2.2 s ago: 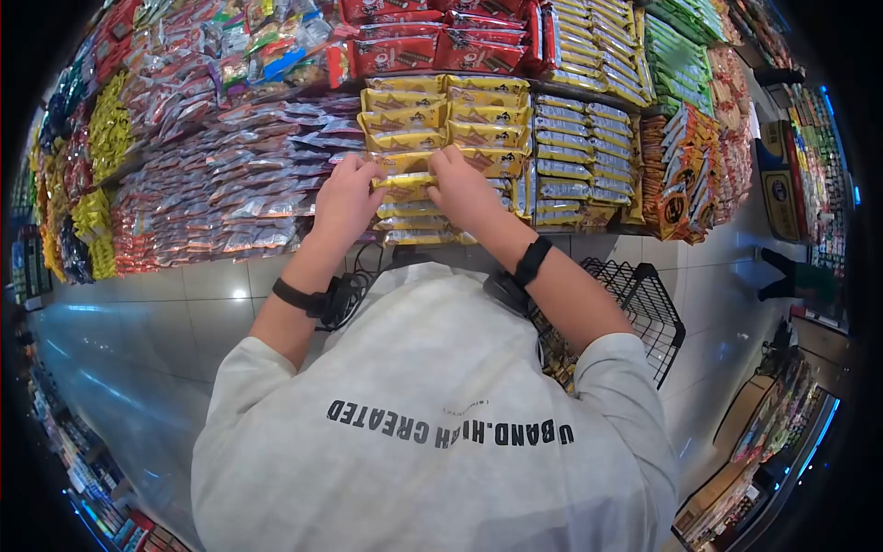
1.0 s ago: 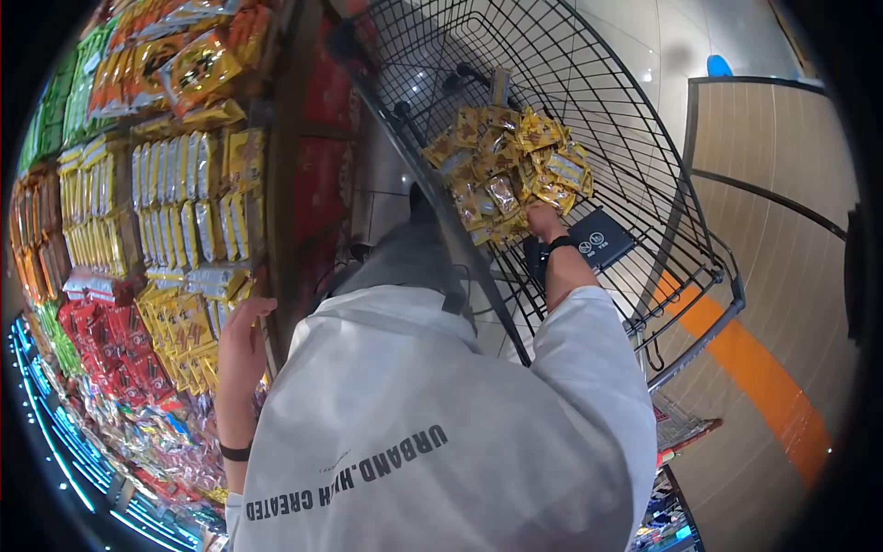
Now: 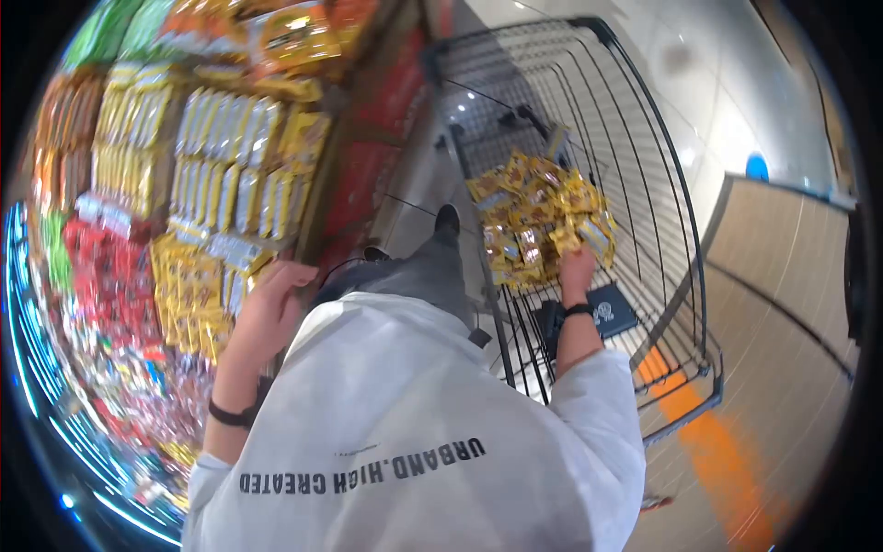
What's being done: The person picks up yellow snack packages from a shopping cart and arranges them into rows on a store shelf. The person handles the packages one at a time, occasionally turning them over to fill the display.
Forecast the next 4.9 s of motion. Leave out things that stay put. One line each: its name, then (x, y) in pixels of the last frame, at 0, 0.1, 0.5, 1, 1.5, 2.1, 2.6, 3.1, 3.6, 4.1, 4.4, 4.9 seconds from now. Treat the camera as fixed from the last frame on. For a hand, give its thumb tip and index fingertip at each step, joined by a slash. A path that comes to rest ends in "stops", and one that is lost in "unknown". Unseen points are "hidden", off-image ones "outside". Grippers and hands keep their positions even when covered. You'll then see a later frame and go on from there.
yellow snack package: (570, 241) (578, 238) (534, 161) (217, 294) stops
yellow snack package: hidden hidden hidden hidden hidden hidden hidden (538, 264) (582, 236) (375, 183) (235, 345) (228, 338)
left hand: (289, 299)/(309, 276) (285, 300)/(303, 278) (260, 332)/(264, 317) (210, 343)/(181, 329) (208, 331)/(196, 327) (211, 316)/(189, 307) (278, 299)/(274, 277) (293, 294)/(294, 275) (279, 308)/(272, 288) (238, 362)/(229, 348) (220, 387)/(200, 375) (223, 375)/(213, 371)
right hand: (567, 250)/(573, 251) (572, 251)/(579, 254) (536, 213)/(548, 218) (218, 293)/(197, 281) (218, 284)/(198, 281) (542, 135)/(547, 127) (533, 269)/(538, 262) (530, 261)/(532, 258) (579, 253)/(580, 253) (360, 222)/(344, 194) (217, 347)/(210, 338) (216, 349)/(207, 341)

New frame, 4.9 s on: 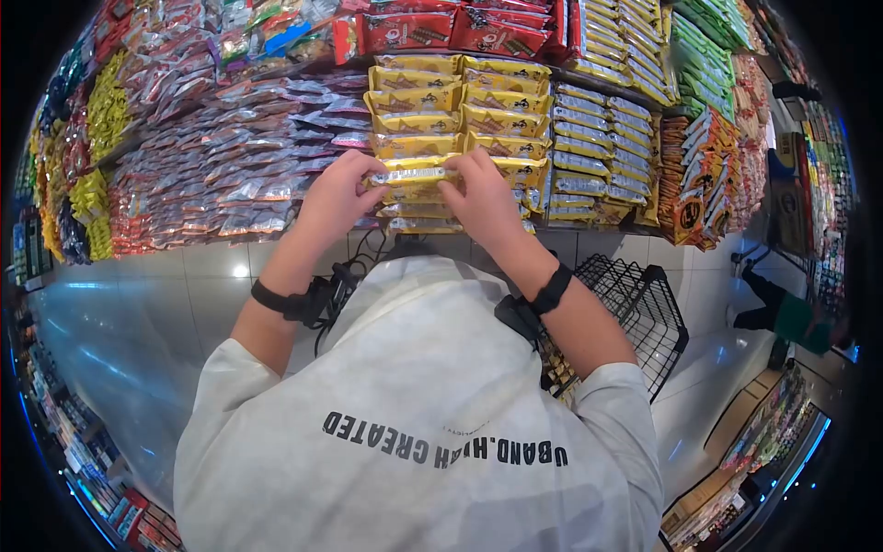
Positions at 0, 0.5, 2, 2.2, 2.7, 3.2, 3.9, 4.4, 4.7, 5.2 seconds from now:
yellow snack package: hidden hidden hidden hidden (550, 366) (638, 370) (523, 265) (492, 248) (494, 235) (493, 191)
left hand: (382, 192)/(381, 174) (391, 194)/(385, 174) (559, 282)/(571, 278) (557, 284)/(565, 274) (545, 278)/(555, 272) (539, 272)/(548, 264) (518, 225)/(533, 254) (480, 269)/(487, 232) (467, 255)/(470, 224) (450, 223)/(448, 205)
right hand: (444, 186)/(449, 169) (533, 187)/(550, 163) (525, 340)/(528, 336) (523, 345)/(526, 340) (550, 360)/(546, 362) (629, 374)/(653, 372) (536, 295)/(519, 280) (513, 266)/(522, 222) (518, 254)/(517, 228) (524, 198)/(524, 176)

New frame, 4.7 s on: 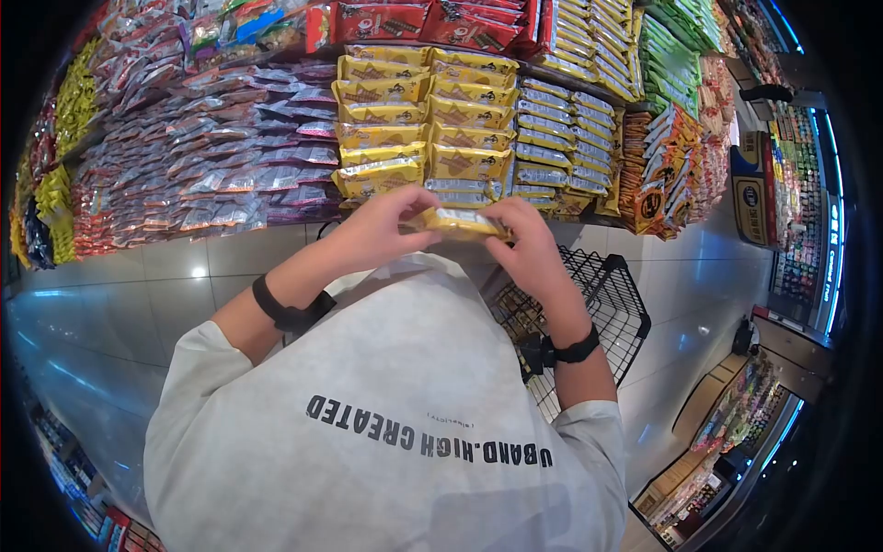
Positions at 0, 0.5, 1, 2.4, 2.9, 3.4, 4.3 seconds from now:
yellow snack package: (461, 222) (460, 180) (456, 178) hidden hidden hidden (470, 182)
yellow snack package: hidden hidden hidden hidden (471, 340) (481, 337) (512, 366)
left hand: (434, 243)/(435, 213) (415, 211)/(413, 194) (460, 230)/(460, 214) (525, 274)/(520, 265) (547, 302)/(544, 290) (548, 298)/(546, 287) (532, 282)/(530, 270)
right hand: (484, 242)/(483, 216) (488, 187)/(488, 166) (480, 184)/(486, 171) (473, 352)/(469, 354) (464, 333)/(459, 337) (465, 341)/(467, 346) (517, 364)/(513, 371)

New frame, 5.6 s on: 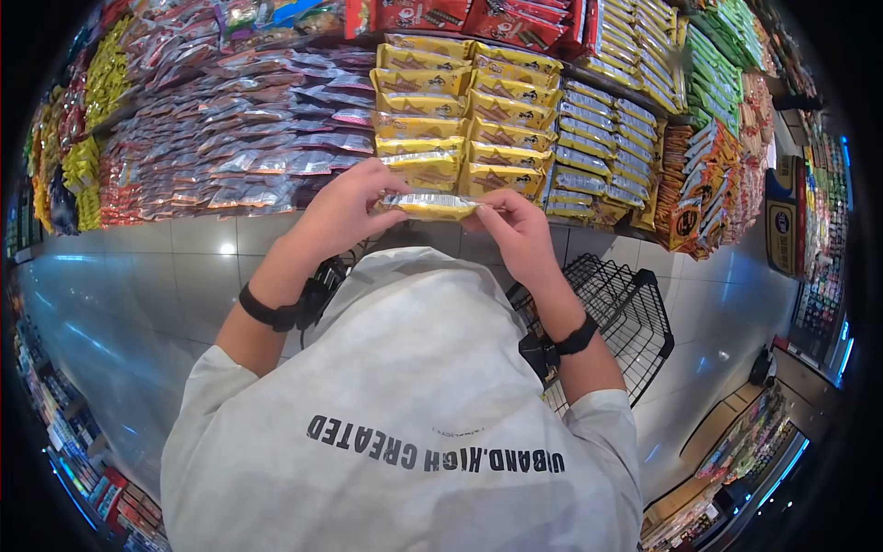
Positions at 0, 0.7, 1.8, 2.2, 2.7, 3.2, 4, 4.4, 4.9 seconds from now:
yellow snack package: (429, 206) (423, 188) (414, 190) (399, 186) stops
yellow snack package: hidden hidden hidden hidden hidden (499, 381) (499, 384) (519, 390) (657, 363)
left hand: (402, 220)/(406, 191) (389, 198)/(387, 181) (425, 231)/(422, 215) (438, 227)/(431, 217) (529, 301)/(526, 290) (546, 325)/(549, 314) (545, 323)/(550, 308) (544, 312)/(543, 292) (515, 289)/(517, 266)
right hand: (480, 208)/(473, 204) (457, 186)/(465, 187) (577, 210)/(569, 204) (647, 356)/(642, 352) (528, 369)/(523, 369) (498, 370)/(495, 365) (488, 380)/(487, 381) (494, 388)/(487, 390) (656, 388)/(651, 380)

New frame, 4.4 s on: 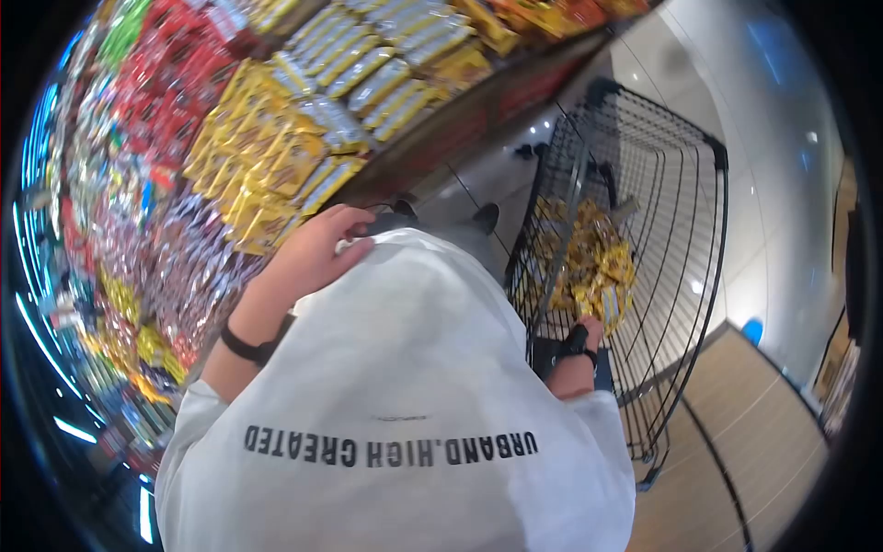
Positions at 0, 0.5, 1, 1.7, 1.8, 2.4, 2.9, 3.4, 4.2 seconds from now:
yellow snack package: (603, 304) (659, 190) (341, 212) (320, 167) (321, 163) (327, 163) (313, 166) (313, 179) (313, 179)
black wire shopping cart: (618, 269) (618, 269) (618, 269) (618, 269) (618, 269) (618, 269) (618, 269) (618, 278) (652, 226)
left hand: (370, 245)/(370, 224) (320, 248)/(322, 224) (262, 231)/(239, 179) (282, 207)/(266, 194) (284, 203)/(267, 190) (285, 198)/(284, 181) (298, 206)/(285, 173) (329, 204)/(321, 174) (431, 248)/(440, 242)
right hand: (575, 315)/(571, 321) (676, 230)/(662, 222) (327, 199)/(334, 226) (317, 161)/(316, 147) (319, 159)/(317, 145) (326, 162)/(329, 148) (582, 159)/(592, 156) (557, 261)/(586, 223) (616, 279)/(608, 279)

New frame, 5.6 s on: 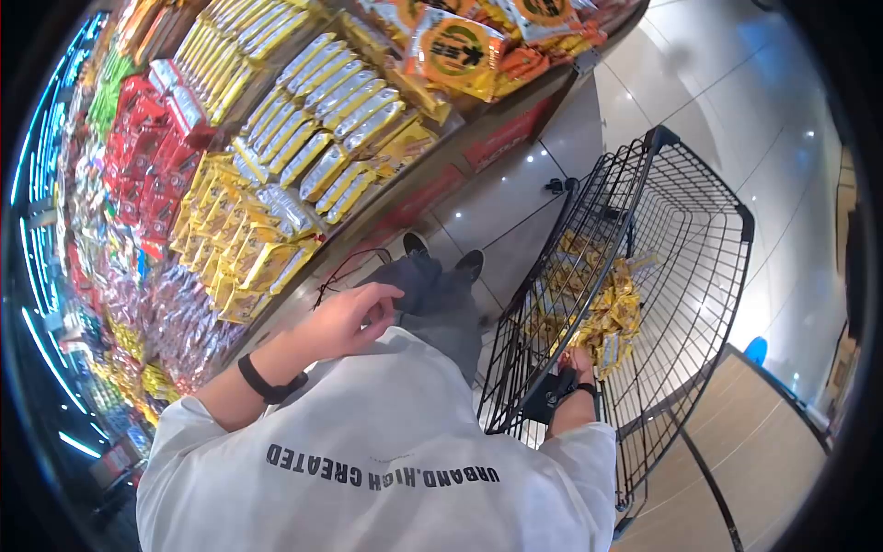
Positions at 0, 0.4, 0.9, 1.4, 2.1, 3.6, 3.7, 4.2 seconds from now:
yellow snack package: (582, 345) (634, 332) (489, 163) (457, 132) (410, 124) (376, 143) (378, 142) (368, 148)
left hand: (388, 322)/(399, 300) (351, 279)/(354, 262) (395, 193)/(379, 162) (408, 165)/(388, 151) (403, 177)/(393, 155) (384, 202)/(375, 177) (382, 201)/(373, 176) (371, 233)/(359, 215)
right hand: (565, 345)/(560, 347) (632, 352)/(640, 347) (508, 183)/(517, 152) (487, 134)/(483, 115) (448, 121)/(439, 98) (384, 170)/(373, 149) (384, 174)/(371, 157) (376, 174)/(373, 153)

